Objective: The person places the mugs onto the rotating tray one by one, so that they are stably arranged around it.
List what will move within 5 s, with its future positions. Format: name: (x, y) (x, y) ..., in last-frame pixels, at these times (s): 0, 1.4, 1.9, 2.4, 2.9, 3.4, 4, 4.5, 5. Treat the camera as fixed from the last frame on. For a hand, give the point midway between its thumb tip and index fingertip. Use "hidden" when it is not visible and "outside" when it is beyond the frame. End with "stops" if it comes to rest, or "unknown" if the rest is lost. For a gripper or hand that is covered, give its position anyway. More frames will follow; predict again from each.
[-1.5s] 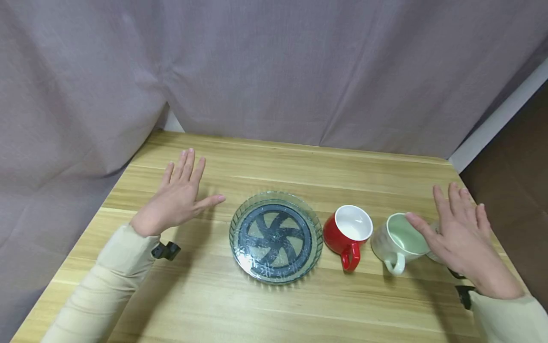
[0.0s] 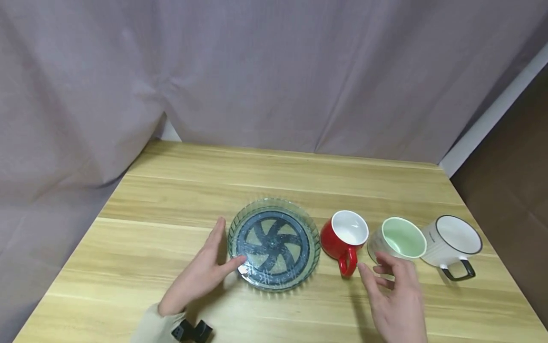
red mug with white interior: (344, 237) (345, 236) (345, 236) (344, 233) (345, 229) (339, 225) (327, 223) (316, 223) (308, 225)
right hand: (373, 258) (358, 255) (360, 256) (361, 256) (363, 254) (360, 252) (348, 250) (338, 251) (330, 251)

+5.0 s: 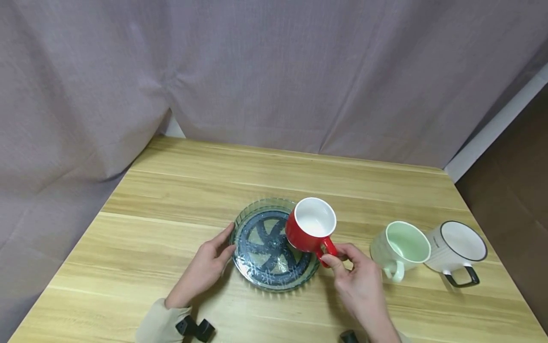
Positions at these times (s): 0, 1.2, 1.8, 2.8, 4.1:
red mug with white interior: (311, 226) (304, 228) (302, 227) stops
right hand: (332, 253) (325, 252) (323, 251) (320, 249) (320, 248)

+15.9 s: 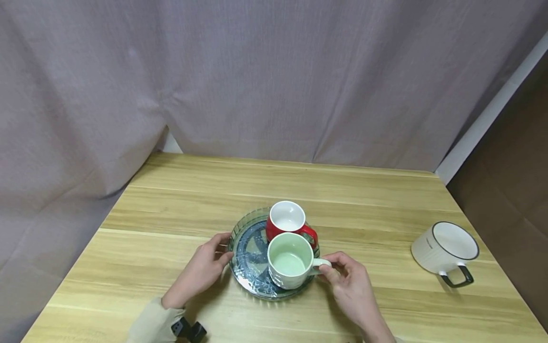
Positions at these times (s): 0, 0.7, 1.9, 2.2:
right hand: (328, 265) (327, 262) (337, 250) (352, 248)

